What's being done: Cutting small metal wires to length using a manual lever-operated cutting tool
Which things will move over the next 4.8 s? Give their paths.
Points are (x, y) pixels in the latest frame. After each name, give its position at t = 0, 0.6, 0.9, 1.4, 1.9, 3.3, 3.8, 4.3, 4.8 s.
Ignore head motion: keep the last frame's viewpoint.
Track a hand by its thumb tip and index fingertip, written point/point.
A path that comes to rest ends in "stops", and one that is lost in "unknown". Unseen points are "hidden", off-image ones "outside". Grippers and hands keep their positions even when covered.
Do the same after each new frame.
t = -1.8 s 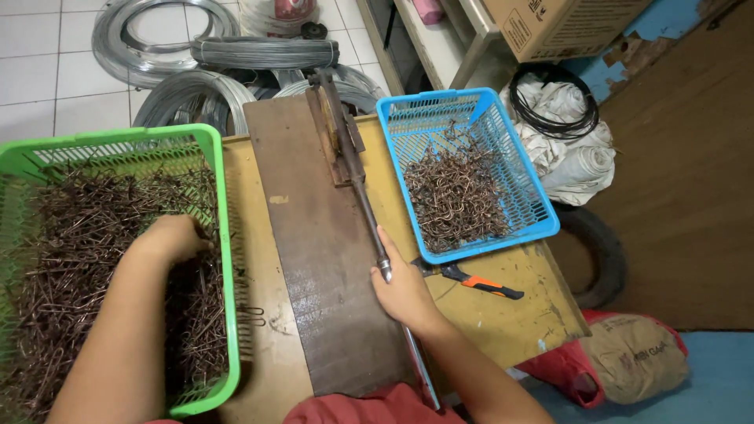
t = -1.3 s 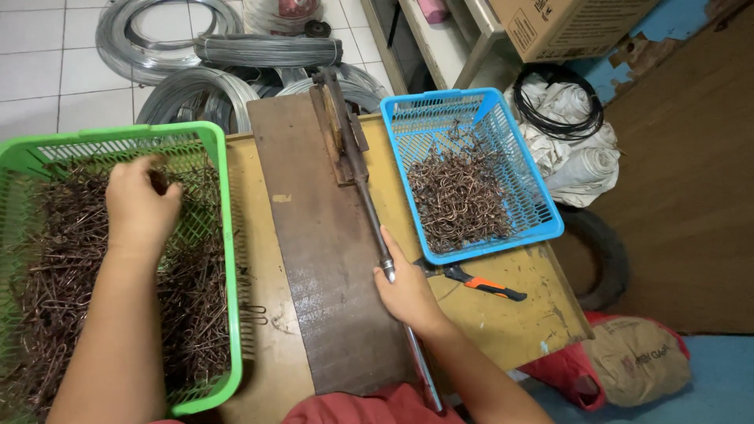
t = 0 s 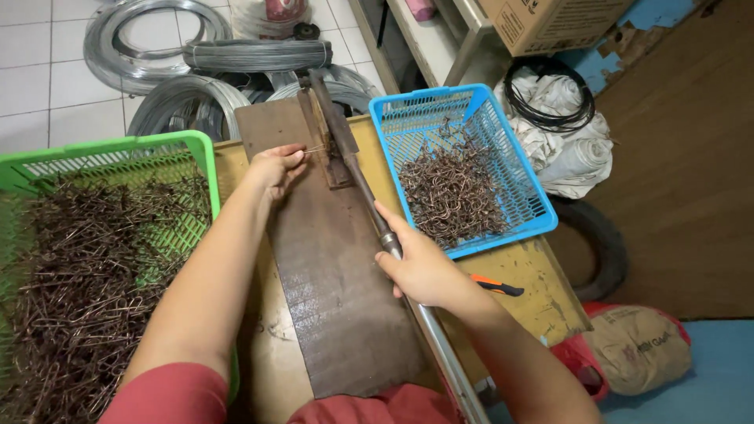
long metal cutter lever: (389, 241) (383, 246) (382, 251) (384, 253) (382, 254) (380, 255) stops
bent copper-colored wire: (311, 151) (334, 139) stops
left hand: (305, 152)/(302, 145) (323, 145)/(316, 138) (325, 144)/(318, 137) (323, 146)/(319, 137) (323, 147)/(319, 139) (422, 203)/(425, 174) (421, 207)/(427, 175) (410, 191)/(407, 159) (317, 154)/(314, 139)
right hand: (381, 259)/(375, 209) (376, 264)/(372, 214) (373, 270)/(372, 221) (376, 270)/(373, 223) (374, 271)/(371, 226) (377, 272)/(380, 248) (380, 273)/(383, 247) (379, 272)/(382, 249) (375, 274)/(378, 224)

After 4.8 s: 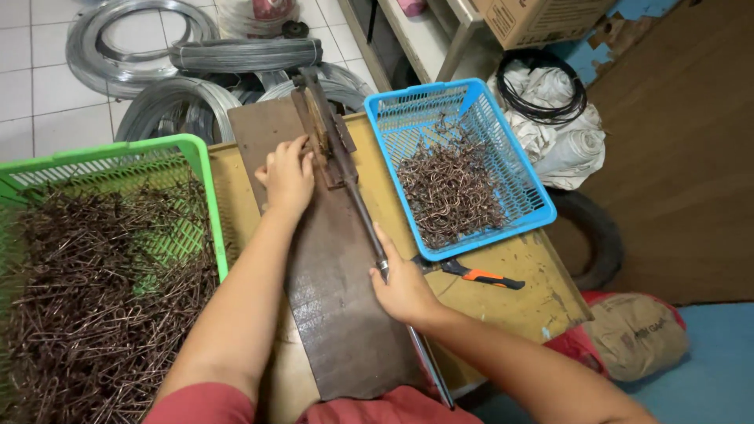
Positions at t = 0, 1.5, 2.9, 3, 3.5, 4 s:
bent copper-colored wire: (326, 144) (317, 166) hidden hidden hidden hidden
left hand: (310, 155)/(307, 139) (317, 153)/(314, 149) (294, 163)/(281, 139) (229, 197)/(210, 162) (206, 256)/(193, 254) (189, 279)/(190, 282)

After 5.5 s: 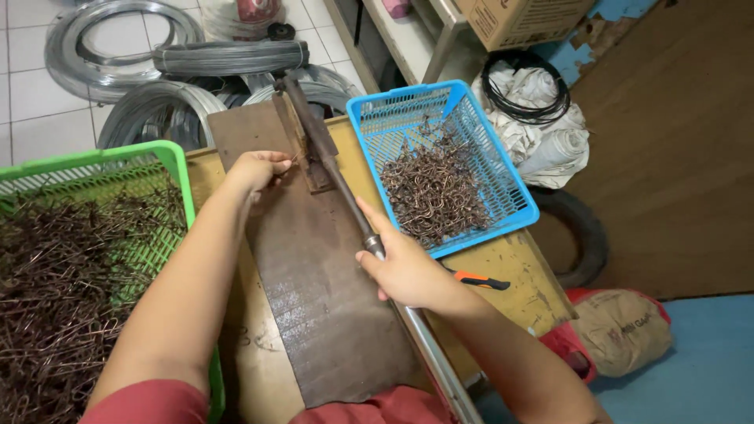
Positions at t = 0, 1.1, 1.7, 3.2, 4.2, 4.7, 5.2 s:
long metal cutter lever: (372, 243) (369, 246) (363, 260) (364, 260) (367, 262) (368, 262) (374, 256)
bent copper-colored wire: (296, 161) (301, 148) (312, 145) (309, 147) stops
left hand: (290, 163)/(289, 157) (291, 152)/(289, 144) (299, 151)/(298, 142) (395, 202)/(401, 162) (395, 203)/(402, 162) (289, 156)/(268, 126) (297, 151)/(297, 148)
right hand: (363, 258)/(358, 203) (362, 261)/(356, 210) (356, 269)/(354, 227) (350, 271)/(358, 252) (365, 269)/(365, 257) (364, 273)/(365, 230) (361, 270)/(371, 217)

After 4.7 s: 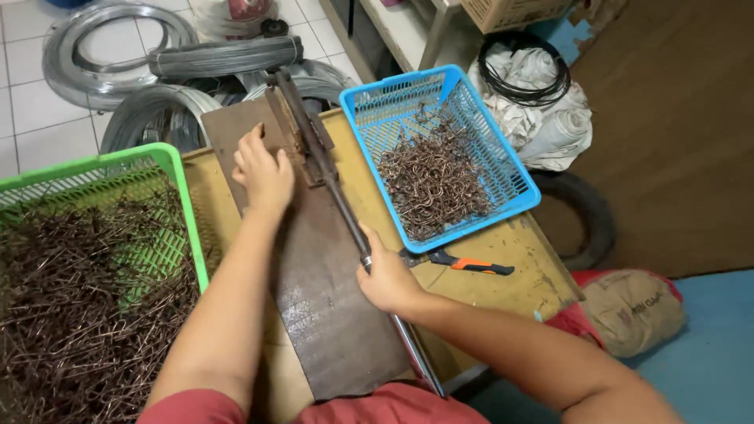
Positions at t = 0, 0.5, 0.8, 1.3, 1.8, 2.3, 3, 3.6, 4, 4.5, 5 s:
long metal cutter lever: (365, 258) (370, 252) (363, 194) (375, 247) (368, 261) (366, 260) (366, 260) (366, 260) (367, 261) (373, 226) (367, 236)
bent copper-colored wire: (302, 144) (296, 146) (307, 174) (292, 152) (293, 157) (392, 181) hidden hidden hidden hidden hidden
bent copper-colored wire: hidden hidden hidden hidden hidden hidden hidden hidden (137, 234) (280, 156) (300, 145)
left hand: (282, 154)/(257, 125) (290, 149)/(290, 145) (303, 169)/(304, 167) (283, 139)/(277, 144) (287, 137)/(282, 129) (390, 174)/(384, 148) (189, 214)/(166, 197) (185, 275)/(173, 275) (142, 241)/(137, 235) (270, 152)/(256, 151) (296, 138)/(287, 140)
right hand: (362, 269)/(361, 225) (358, 267)/(366, 212) (349, 221)/(358, 148) (364, 270)/(377, 209) (354, 270)/(361, 220) (358, 268)/(356, 226) (358, 269)/(354, 223) (359, 266)/(355, 220) (355, 271)/(355, 221) (357, 242)/(356, 187) (353, 249)/(353, 198)

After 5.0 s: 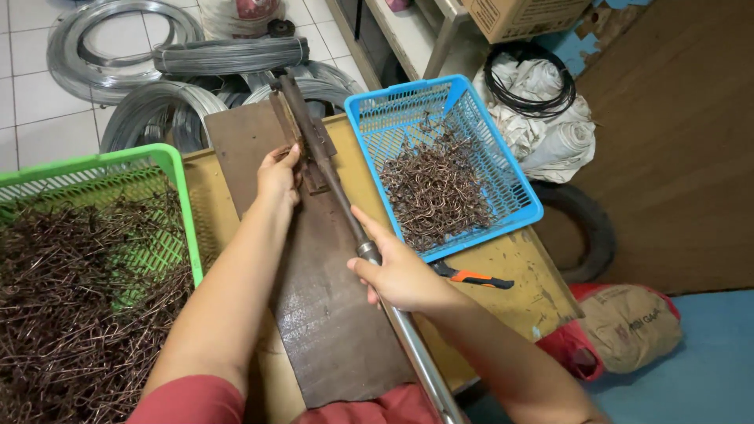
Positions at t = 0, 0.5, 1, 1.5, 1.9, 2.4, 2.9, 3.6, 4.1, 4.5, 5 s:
long metal cutter lever: (368, 250) (373, 262) (369, 263) (365, 261) (367, 263) (363, 262) (366, 265) (366, 264) (367, 204) (376, 260) (370, 266)
bent copper-colored wire: (303, 151) (302, 151) (305, 149) (302, 150) (302, 150) (302, 150) (302, 150) (302, 144) (308, 187) (305, 172) (324, 184)
left hand: (299, 144)/(290, 146) (285, 148)/(284, 151) (290, 150)/(289, 150) (399, 193)/(396, 152) (395, 200)/(398, 166) (392, 205)/(398, 172) (392, 204)/(399, 169) (295, 149)/(295, 141) (307, 192)/(313, 186) (300, 172)/(312, 156) (319, 182)/(329, 174)
right hand: (353, 264)/(355, 210) (360, 272)/(362, 223) (355, 273)/(358, 226) (352, 272)/(355, 231) (344, 273)/(357, 243) (361, 274)/(360, 254) (362, 274)/(362, 260) (356, 276)/(356, 226) (357, 222)/(358, 155) (371, 278)/(365, 225) (361, 277)/(360, 230)

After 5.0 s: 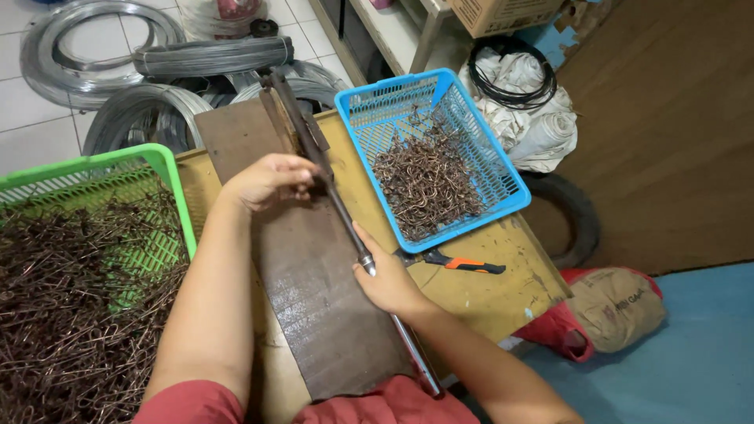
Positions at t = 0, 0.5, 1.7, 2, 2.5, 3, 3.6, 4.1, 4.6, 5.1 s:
bent copper-colored wire: hidden hidden hidden hidden hidden (181, 227) (147, 237) (145, 209) (277, 175) (294, 149)
left hand: (311, 177)/(320, 169) (399, 203)/(397, 170) (201, 251)/(188, 244) (204, 255)/(194, 253) (190, 250)/(188, 248) (189, 232)/(188, 229) (129, 235)/(131, 231) (138, 204)/(138, 201) (274, 181)/(269, 174) (285, 138)/(287, 144)
right hand: (357, 269)/(354, 224) (355, 268)/(357, 250) (361, 271)/(359, 224) (361, 267)/(359, 220) (366, 265)/(365, 222) (362, 267)/(361, 223) (369, 267)/(366, 224) stops

